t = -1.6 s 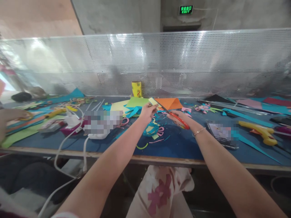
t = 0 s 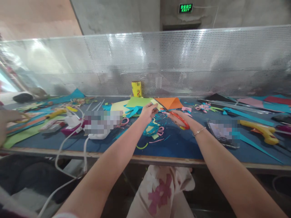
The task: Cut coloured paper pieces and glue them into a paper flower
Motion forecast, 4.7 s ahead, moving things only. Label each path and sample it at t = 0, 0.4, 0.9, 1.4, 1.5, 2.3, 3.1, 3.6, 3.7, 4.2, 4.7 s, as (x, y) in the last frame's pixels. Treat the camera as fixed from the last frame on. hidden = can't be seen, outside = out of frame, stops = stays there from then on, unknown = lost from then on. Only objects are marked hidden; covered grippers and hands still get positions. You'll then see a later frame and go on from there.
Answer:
pale yellow paper strip: (156, 104) (157, 104) (157, 104) (157, 105) (158, 105) (158, 106) (160, 107) (160, 107) (160, 107) (162, 108) (162, 109)

